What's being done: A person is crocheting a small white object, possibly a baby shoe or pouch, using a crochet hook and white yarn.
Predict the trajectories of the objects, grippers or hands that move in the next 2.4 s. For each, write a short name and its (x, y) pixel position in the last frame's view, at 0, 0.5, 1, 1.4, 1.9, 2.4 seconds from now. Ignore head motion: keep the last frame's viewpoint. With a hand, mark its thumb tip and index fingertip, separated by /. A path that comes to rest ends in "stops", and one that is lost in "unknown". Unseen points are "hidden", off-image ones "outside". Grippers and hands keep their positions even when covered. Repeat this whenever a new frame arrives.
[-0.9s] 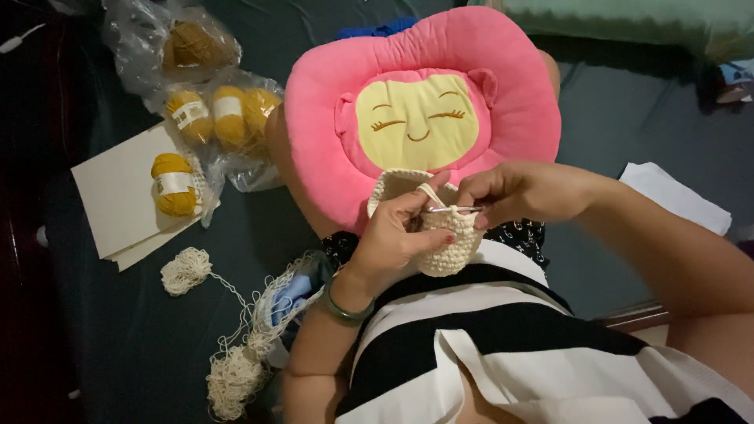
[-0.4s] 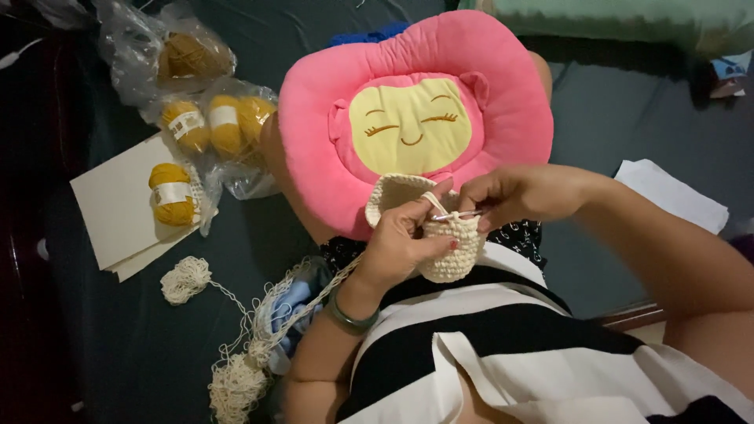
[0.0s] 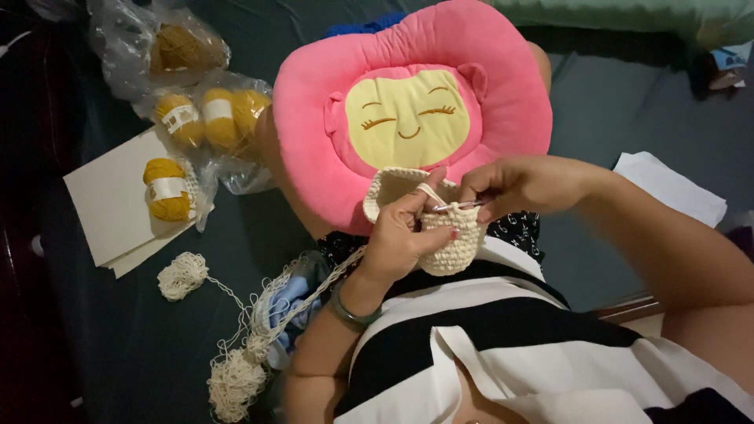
white crocheted pouch: (432, 221) (436, 219) (432, 214) (389, 173) (402, 177) (409, 179)
metal crochet hook with pink handle: (481, 203) (488, 200) (486, 208) (469, 177) (475, 179) (503, 190)
left hand: (455, 238)/(442, 184) (456, 234)/(440, 200) (447, 223)/(429, 173) (443, 199)/(436, 177) (426, 199)/(435, 186) (440, 205)/(439, 173)
right hand: (473, 222)/(470, 226) (487, 206)/(468, 191) (488, 220)/(473, 200) (463, 187)/(437, 169) (467, 188)/(444, 172) (516, 200)/(464, 193)

